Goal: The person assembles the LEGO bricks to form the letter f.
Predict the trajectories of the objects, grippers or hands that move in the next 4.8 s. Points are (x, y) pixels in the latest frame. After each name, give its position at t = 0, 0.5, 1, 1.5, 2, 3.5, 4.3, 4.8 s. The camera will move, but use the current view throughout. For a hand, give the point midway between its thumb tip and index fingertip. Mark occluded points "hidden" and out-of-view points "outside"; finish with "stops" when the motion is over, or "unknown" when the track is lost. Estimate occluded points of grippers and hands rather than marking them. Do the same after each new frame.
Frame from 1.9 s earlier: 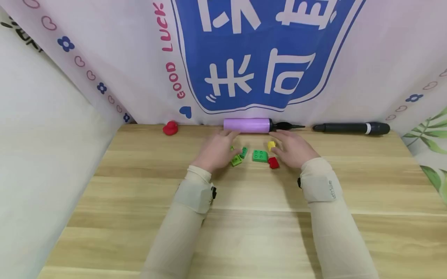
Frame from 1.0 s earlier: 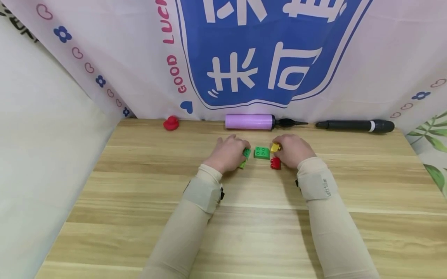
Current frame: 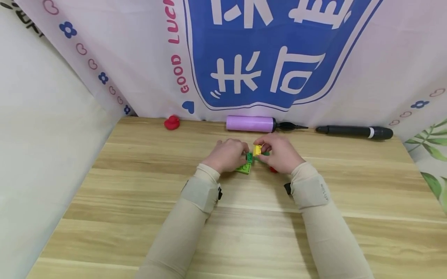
small green LEGO brick: (249, 157) (248, 157) (247, 156) hidden hidden (247, 157) (245, 147) (245, 148)

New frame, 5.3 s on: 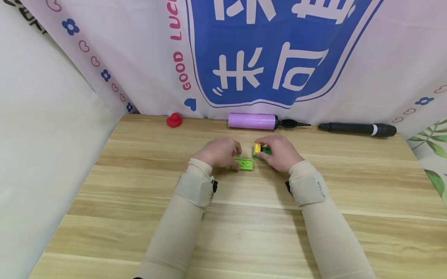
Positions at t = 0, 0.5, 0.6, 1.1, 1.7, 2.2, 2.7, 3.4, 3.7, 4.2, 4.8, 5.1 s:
yellow LEGO brick: (258, 148) (257, 148) (256, 148) (256, 148) (257, 148) (255, 150) (253, 155) stops
lime green LEGO plate: (244, 164) (242, 161) (239, 160) (238, 156) (236, 164) (237, 144) (250, 146) (255, 147) stops
left hand: (234, 160) (227, 160) (224, 158) (222, 158) (220, 164) (225, 148) (238, 149) (242, 150) stops

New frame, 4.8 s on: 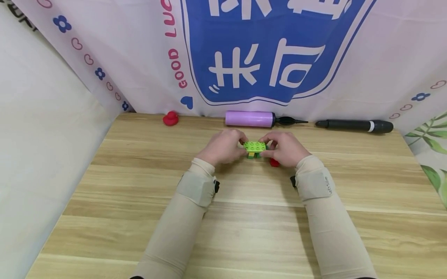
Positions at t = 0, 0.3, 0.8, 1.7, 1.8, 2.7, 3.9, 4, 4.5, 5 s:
red LEGO brick: (274, 163) (274, 163) (274, 163) (274, 163) (274, 163) (274, 163) (274, 163) (274, 162) (273, 161) (274, 140)
right hand: (253, 149) (253, 149) (253, 150) (253, 154) (253, 154) (253, 156) (266, 150) (267, 154) (265, 163) (264, 141)

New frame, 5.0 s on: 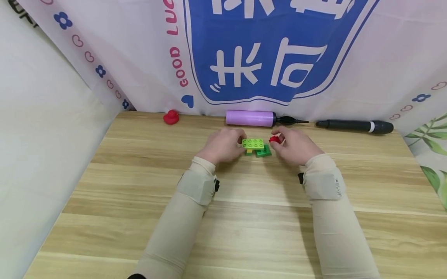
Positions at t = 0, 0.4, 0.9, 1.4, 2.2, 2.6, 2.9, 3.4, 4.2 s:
red LEGO brick: (275, 139) (266, 136) (258, 142) (258, 142) (252, 142) stops
right hand: (265, 140) (257, 137) (250, 143) (250, 143) (244, 142) stops

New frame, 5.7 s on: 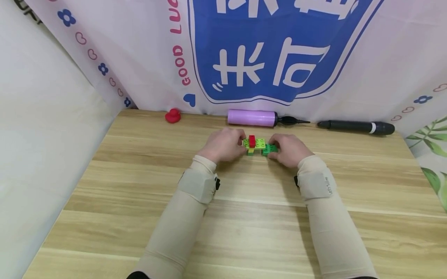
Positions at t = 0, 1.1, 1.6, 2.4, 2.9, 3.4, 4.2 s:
large green curved LEGO brick: (270, 150) (258, 137) (258, 138) (258, 138) (258, 137) (260, 133) (264, 140)
right hand: (262, 149) (251, 135) (251, 136) (251, 136) (251, 135) (253, 136) (255, 145)

